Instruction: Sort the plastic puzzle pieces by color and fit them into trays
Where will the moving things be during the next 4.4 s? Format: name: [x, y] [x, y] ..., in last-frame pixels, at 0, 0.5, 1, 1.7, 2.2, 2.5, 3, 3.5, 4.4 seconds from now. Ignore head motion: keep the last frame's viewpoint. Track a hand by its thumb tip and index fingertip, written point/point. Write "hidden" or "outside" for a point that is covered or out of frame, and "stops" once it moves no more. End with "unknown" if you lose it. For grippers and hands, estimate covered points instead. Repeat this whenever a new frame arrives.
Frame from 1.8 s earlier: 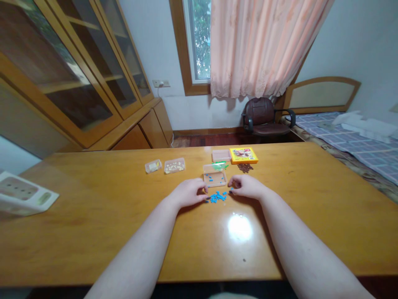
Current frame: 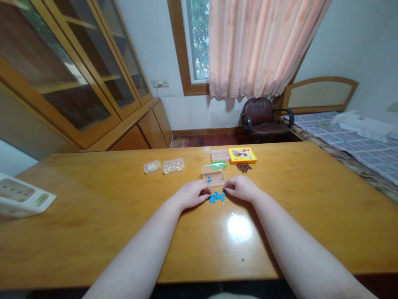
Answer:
small blue puzzle piece: hidden [210, 196] [210, 196] [209, 195] [207, 183] hidden hidden hidden hidden
small blue puzzle piece: hidden hidden hidden hidden hidden [210, 200] [210, 199] [210, 198] [209, 185]
left hand: [209, 196]/[210, 195] [208, 196]/[209, 196] [209, 196]/[208, 197] [209, 195]/[208, 196] [206, 186]/[208, 183] [207, 193]/[210, 191] [208, 200]/[208, 200] [208, 198]/[207, 200] [207, 189]/[210, 187]

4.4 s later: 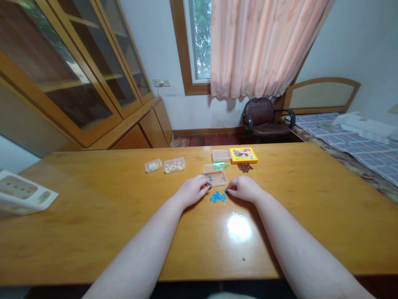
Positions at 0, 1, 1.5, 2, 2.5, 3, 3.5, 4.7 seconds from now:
left hand: [208, 188]/[211, 187] [209, 190]/[211, 191] [210, 190]/[211, 191] [211, 194]/[213, 194] [211, 195]/[214, 194] [216, 200]/[221, 195] [216, 200]/[221, 195] [213, 195]/[217, 194]

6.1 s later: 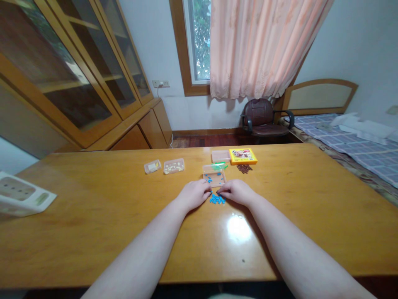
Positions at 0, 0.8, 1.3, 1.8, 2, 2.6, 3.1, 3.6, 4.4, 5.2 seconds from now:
small blue puzzle piece: hidden hidden hidden hidden hidden hidden hidden [261, 195] [259, 194] [229, 182]
right hand: [220, 194]/[217, 195] [222, 192]/[221, 194] [224, 182]/[222, 182] [231, 175]/[228, 175] [234, 171]/[232, 174] [259, 163]/[253, 165] [240, 170]/[242, 178] [219, 200]/[215, 199] [260, 196]/[259, 191] [230, 183]/[228, 183]

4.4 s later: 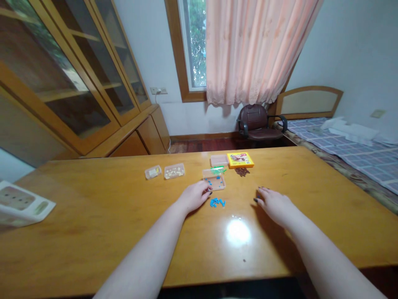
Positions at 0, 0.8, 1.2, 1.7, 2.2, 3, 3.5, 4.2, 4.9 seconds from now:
small blue puzzle piece: [257, 196] [227, 185] [229, 183] [218, 191] hidden hidden hidden hidden hidden
small blue puzzle piece: hidden hidden hidden hidden [214, 199] [213, 197] [217, 184] hidden hidden
left hand: [208, 194]/[211, 191] [209, 192]/[212, 191] [209, 194]/[212, 194] [212, 199]/[215, 200] [211, 199]/[212, 200] [210, 197]/[211, 197] [210, 196]/[212, 196] [208, 201]/[210, 199] [207, 199]/[208, 200]
right hand: [257, 198]/[256, 193] [229, 186]/[227, 186] [229, 182]/[228, 184] [218, 193]/[217, 195] [216, 199]/[215, 201] [215, 198]/[213, 199] [219, 186]/[217, 186] [218, 196]/[217, 198] [216, 199]/[214, 201]

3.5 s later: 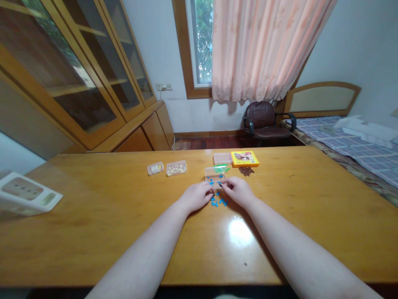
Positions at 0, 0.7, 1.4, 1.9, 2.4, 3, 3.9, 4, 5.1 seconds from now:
small blue puzzle piece: hidden hidden hidden hidden [214, 204] [212, 198] [209, 184] [209, 183] hidden
left hand: [212, 195]/[214, 194] [210, 199]/[212, 198] [209, 198]/[210, 199] [206, 183]/[209, 177] [211, 202]/[214, 201] [209, 198]/[211, 199] [209, 186]/[210, 187] stops
right hand: [222, 185]/[220, 184] [220, 195]/[220, 197] [219, 198]/[216, 200] [217, 199]/[215, 200] [223, 185]/[220, 184] [218, 205]/[213, 203] [218, 202]/[215, 201] [219, 202]/[215, 201] [217, 199]/[216, 199]

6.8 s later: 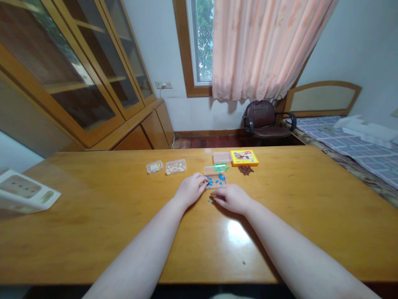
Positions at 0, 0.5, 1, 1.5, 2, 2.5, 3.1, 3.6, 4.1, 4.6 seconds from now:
left hand: [207, 184]/[209, 182] [208, 189]/[211, 188] [208, 190]/[210, 188] [216, 200]/[221, 196] [217, 200]/[218, 198] [212, 196]/[211, 196] [212, 195]/[211, 195] [210, 196]/[211, 197] [208, 186]/[211, 182] [215, 199]/[220, 195]
right hand: [214, 200]/[212, 199] [215, 202]/[214, 204] [224, 182]/[222, 182] [222, 198]/[222, 197] [222, 194]/[223, 194] [222, 194]/[222, 195] [221, 198]/[220, 198] [224, 197]/[224, 197] [223, 195]/[222, 195] [221, 197]/[221, 198]

